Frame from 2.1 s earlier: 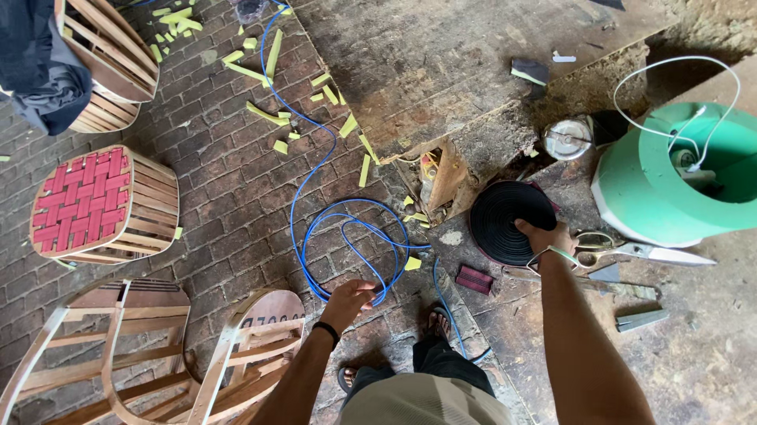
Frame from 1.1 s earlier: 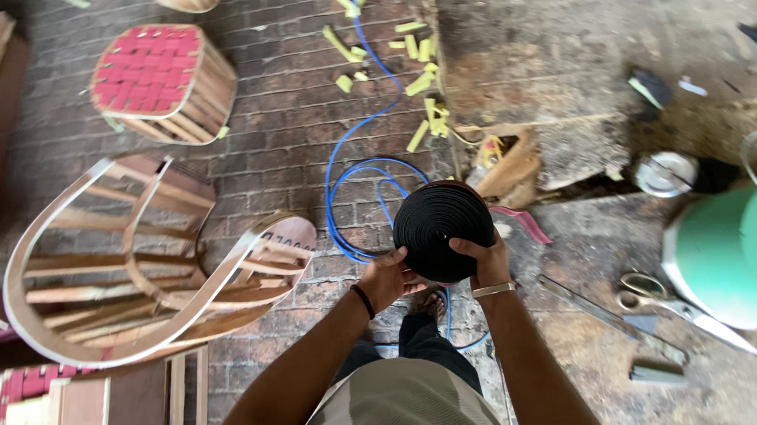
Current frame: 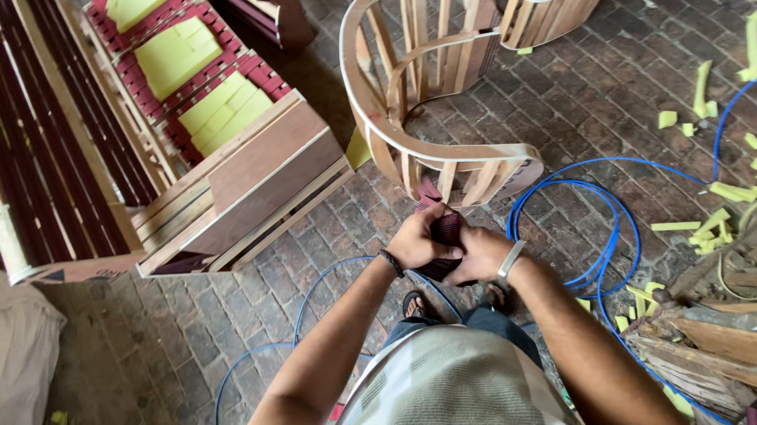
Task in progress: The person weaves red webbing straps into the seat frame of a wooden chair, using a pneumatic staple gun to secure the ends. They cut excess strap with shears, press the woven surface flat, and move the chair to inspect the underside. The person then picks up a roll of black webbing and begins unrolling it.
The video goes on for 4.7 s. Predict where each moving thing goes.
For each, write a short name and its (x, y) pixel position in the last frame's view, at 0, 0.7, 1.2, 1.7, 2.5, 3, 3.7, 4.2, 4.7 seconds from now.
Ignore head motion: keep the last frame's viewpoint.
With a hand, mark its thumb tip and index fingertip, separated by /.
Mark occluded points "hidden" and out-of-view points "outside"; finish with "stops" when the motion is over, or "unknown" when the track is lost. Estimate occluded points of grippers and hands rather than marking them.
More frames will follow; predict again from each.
roll of black and red webbing: (442, 240) (478, 206) (455, 178) (364, 165) (488, 174) (443, 166) (421, 161) (435, 150) (429, 166)
left hand: (454, 256)/(450, 223) (326, 185)/(308, 185) (424, 196)/(412, 168) (354, 189)/(360, 150) (373, 115)/(371, 89) (398, 163)/(422, 156) (410, 181)/(426, 142) (403, 166)/(412, 106) (409, 180)/(429, 138)
right hand: (450, 284)/(455, 237) (526, 199)/(503, 173) (499, 190)/(478, 169) (353, 197)/(361, 131) (493, 194)/(529, 166) (453, 196)/(473, 159) (408, 188)/(439, 131) (444, 176)/(469, 153) (409, 197)/(452, 140)

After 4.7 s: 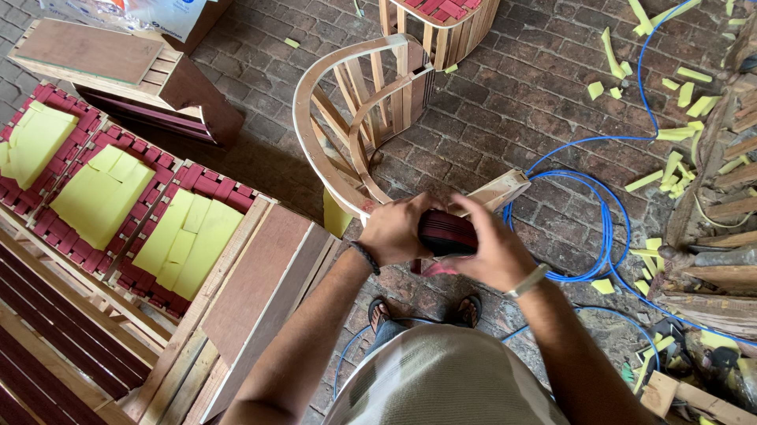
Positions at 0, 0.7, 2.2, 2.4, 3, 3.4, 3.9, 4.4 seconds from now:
roll of black and red webbing: (447, 233) (476, 192) (501, 200) (479, 205) (459, 231) (492, 192) (600, 154) (655, 170)
left hand: (433, 252)/(437, 206) (501, 307)/(488, 247) (446, 239)/(477, 215) (446, 228)/(449, 193) (454, 244)/(445, 191) (463, 246)/(481, 226) (438, 275)/(438, 273) (358, 287)/(359, 286)
right hand: (440, 270)/(458, 201) (485, 219)/(501, 185) (519, 247)/(524, 201) (501, 256)/(509, 201) (457, 252)/(472, 198) (495, 210)/(517, 176) (592, 195)/(648, 148) (651, 200)/(658, 168)

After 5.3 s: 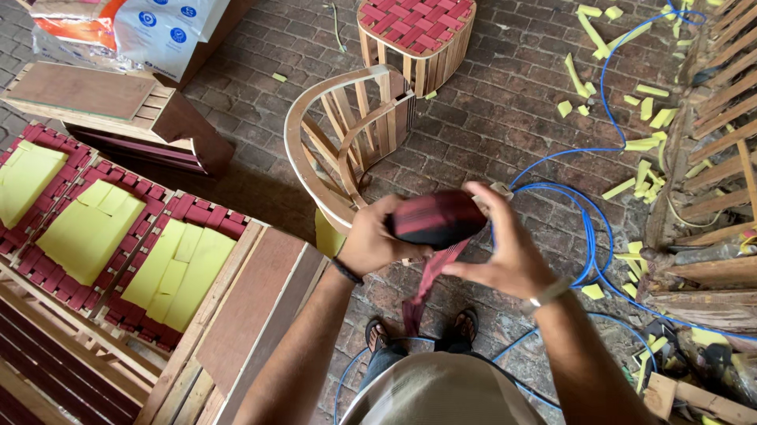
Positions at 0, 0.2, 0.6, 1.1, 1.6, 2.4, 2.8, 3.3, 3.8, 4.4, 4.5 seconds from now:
roll of black and red webbing: (436, 218) (433, 230) (453, 200) (628, 154) (584, 192) (539, 199) (548, 208) (609, 193) (568, 208) (660, 177) (637, 189)
left hand: (430, 251)/(424, 207) (426, 256)/(423, 207) (478, 290)/(480, 254) (326, 285)/(316, 277) (423, 293)/(435, 276) (432, 301)/(439, 291) (361, 270)/(349, 246) (312, 270)/(311, 267) (503, 304)/(495, 244) (275, 292)/(261, 297) (342, 268)/(327, 261)
right hand: (444, 269)/(476, 184) (429, 264)/(442, 213) (466, 217)/(493, 185) (604, 198)/(613, 161) (641, 222)/(624, 176) (651, 226)/(567, 178) (660, 225)/(569, 184) (738, 250)/(644, 173) (685, 227)/(589, 178) outside/(700, 154) outside/(669, 160)

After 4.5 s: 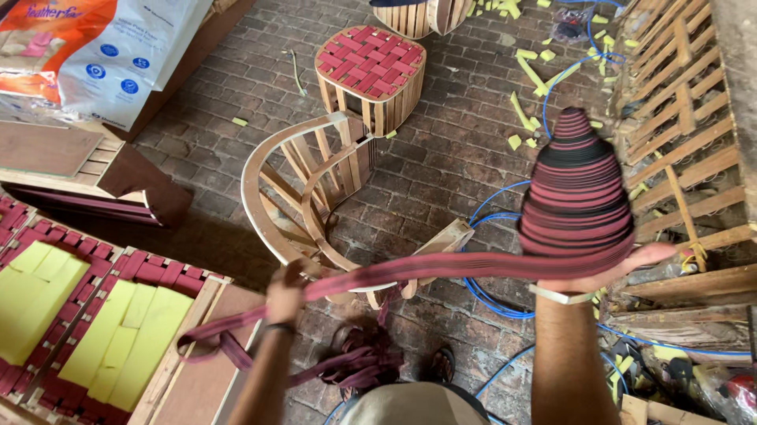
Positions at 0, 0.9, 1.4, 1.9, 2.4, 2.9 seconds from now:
roll of black and red webbing: (576, 201) (502, 202) (463, 196) (406, 244) (384, 230) (366, 232)
left hand: (312, 286)/(297, 280) (436, 288)/(433, 241) (328, 251)/(339, 255) (333, 217)/(403, 220) (343, 220)/(361, 201) (364, 243)/(353, 201)
right hand: (678, 253)/(598, 176) (591, 232)/(514, 185) (562, 244)/(480, 183) (475, 235)/(405, 211) (417, 225)/(408, 216) (365, 245)/(377, 216)

